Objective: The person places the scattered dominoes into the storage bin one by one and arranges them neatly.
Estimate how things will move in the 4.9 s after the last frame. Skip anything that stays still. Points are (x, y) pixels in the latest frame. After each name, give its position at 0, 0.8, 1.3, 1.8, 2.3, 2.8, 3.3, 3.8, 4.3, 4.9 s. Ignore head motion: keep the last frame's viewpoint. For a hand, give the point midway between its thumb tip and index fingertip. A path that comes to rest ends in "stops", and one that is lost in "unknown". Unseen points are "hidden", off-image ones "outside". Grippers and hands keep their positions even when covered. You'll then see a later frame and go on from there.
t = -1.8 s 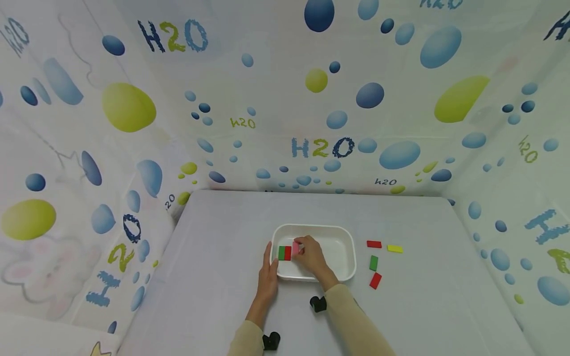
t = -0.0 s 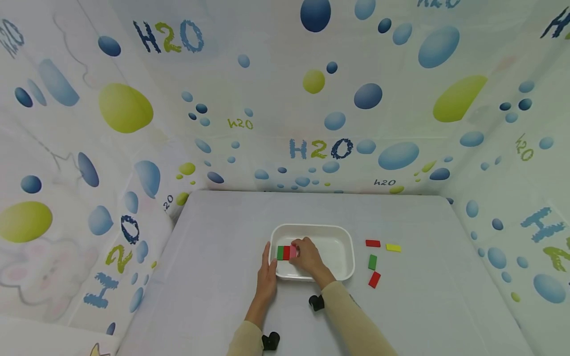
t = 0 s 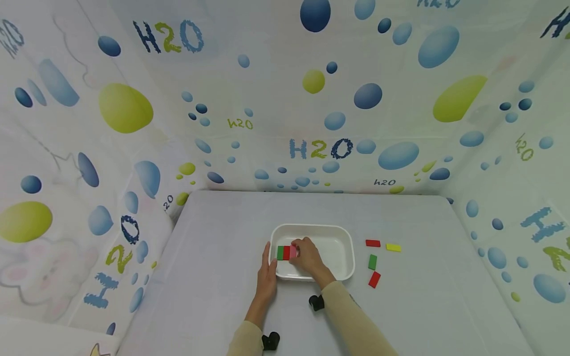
right hand: (284, 252) (285, 248) (287, 239) (316, 229) (371, 228) (394, 237) (389, 248) stops

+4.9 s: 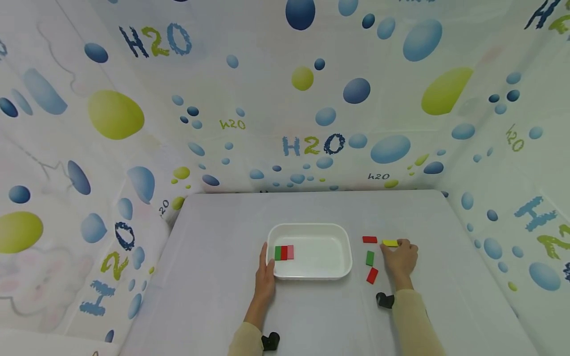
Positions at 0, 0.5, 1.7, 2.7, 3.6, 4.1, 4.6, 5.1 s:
yellow domino: (390, 243) (395, 243) (399, 239) (369, 221) (321, 230) (307, 241) (303, 245) (299, 248)
right hand: (386, 245) (390, 245) (393, 239) (362, 221) (315, 231) (301, 242) (297, 246) (292, 249)

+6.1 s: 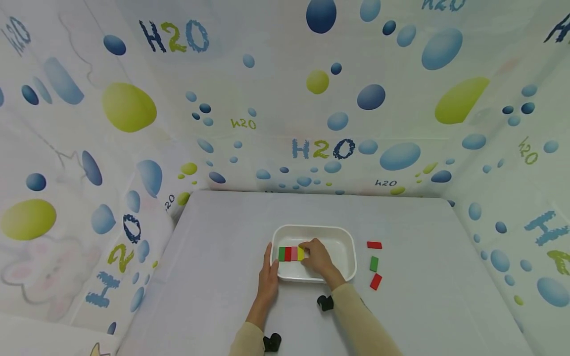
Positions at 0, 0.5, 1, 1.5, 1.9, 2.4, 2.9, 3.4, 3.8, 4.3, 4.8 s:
right hand: (294, 254) (293, 254) (293, 254) (297, 242) (310, 243) (345, 245) (370, 254) (373, 269) (372, 277) stops

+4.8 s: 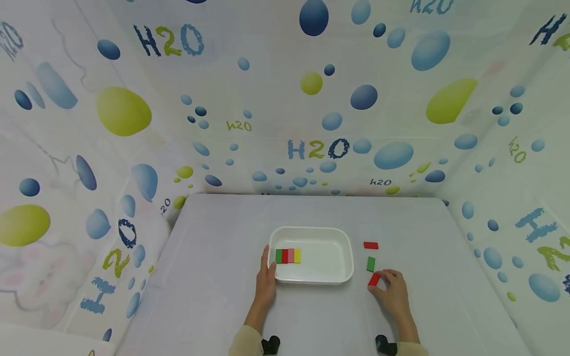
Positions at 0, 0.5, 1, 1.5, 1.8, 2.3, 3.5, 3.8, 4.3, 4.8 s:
red domino: (374, 280) (382, 281) (384, 277) (385, 264) (382, 254) (366, 241) (312, 245) (308, 247) (306, 251) (305, 254)
right hand: (368, 280) (376, 281) (376, 277) (378, 263) (374, 253) (359, 241) (304, 245) (300, 247) (299, 252) (297, 255)

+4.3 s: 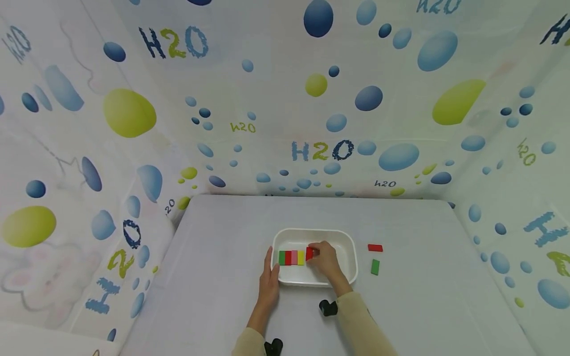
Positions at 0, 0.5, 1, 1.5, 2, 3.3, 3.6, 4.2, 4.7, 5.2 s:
right hand: (302, 254) (301, 257) (300, 258) (299, 258) (298, 257) (346, 237) (365, 243) (369, 263) (369, 267) (369, 268)

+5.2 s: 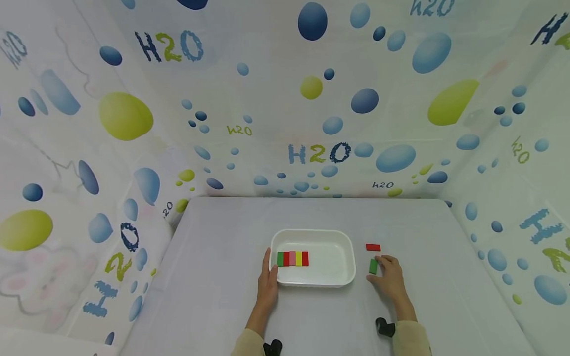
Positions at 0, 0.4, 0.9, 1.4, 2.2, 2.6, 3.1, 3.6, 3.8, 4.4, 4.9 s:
green domino: (373, 267) (373, 266) (376, 266) (382, 267) (385, 259) (383, 254) (379, 248) (364, 243) (356, 242) (332, 242) (323, 248)
right hand: (366, 267) (367, 267) (369, 267) (376, 267) (378, 258) (377, 253) (371, 247) (356, 242) (349, 242) (325, 241) (315, 247)

